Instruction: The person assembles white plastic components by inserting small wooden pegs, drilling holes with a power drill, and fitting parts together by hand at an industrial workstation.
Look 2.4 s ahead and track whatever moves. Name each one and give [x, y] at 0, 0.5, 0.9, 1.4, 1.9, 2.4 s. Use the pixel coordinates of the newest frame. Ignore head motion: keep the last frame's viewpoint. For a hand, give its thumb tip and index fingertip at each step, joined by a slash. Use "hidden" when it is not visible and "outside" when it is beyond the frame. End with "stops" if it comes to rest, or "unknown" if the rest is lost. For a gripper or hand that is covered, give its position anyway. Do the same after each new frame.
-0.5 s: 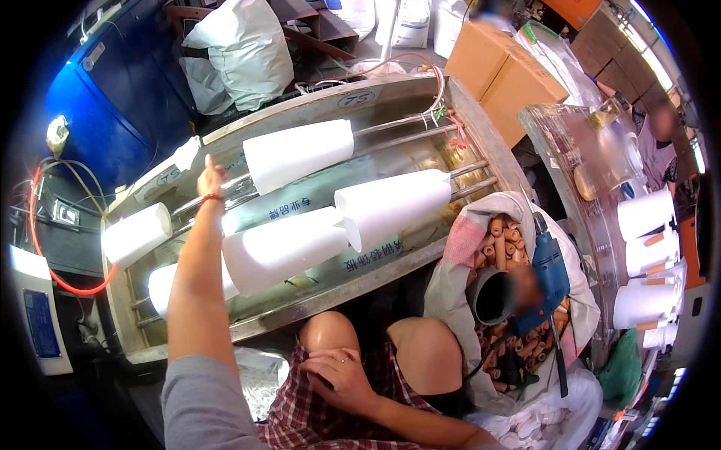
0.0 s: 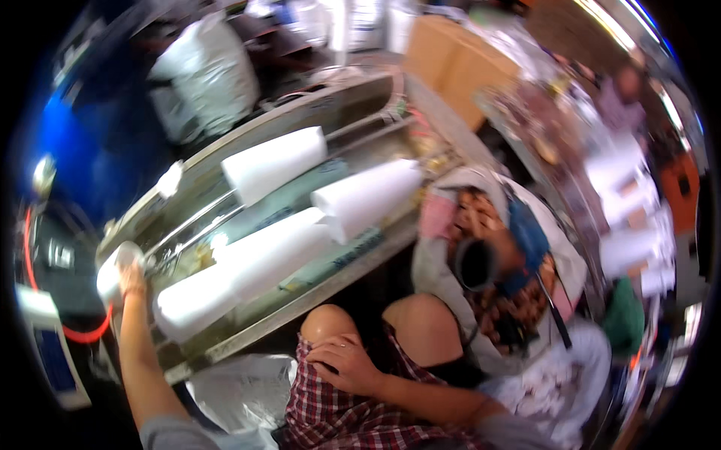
white plastic bottle: [118, 271] [119, 245] [142, 228] [310, 255] [281, 334] [293, 335]
black and yellow glove: [509, 333] [509, 333] [501, 323] [516, 242] [266, 245] hidden
left hand: [136, 274]/[133, 264] [98, 235]/[82, 229] [112, 217]/[111, 216] [251, 231]/[245, 219] [237, 292]/[225, 270] [256, 290]/[226, 275]
right hand: [317, 369]/[309, 361] [382, 365]/[378, 355] [505, 333]/[510, 318] [526, 258]/[521, 233] [276, 224]/[267, 191] [274, 221]/[279, 204]

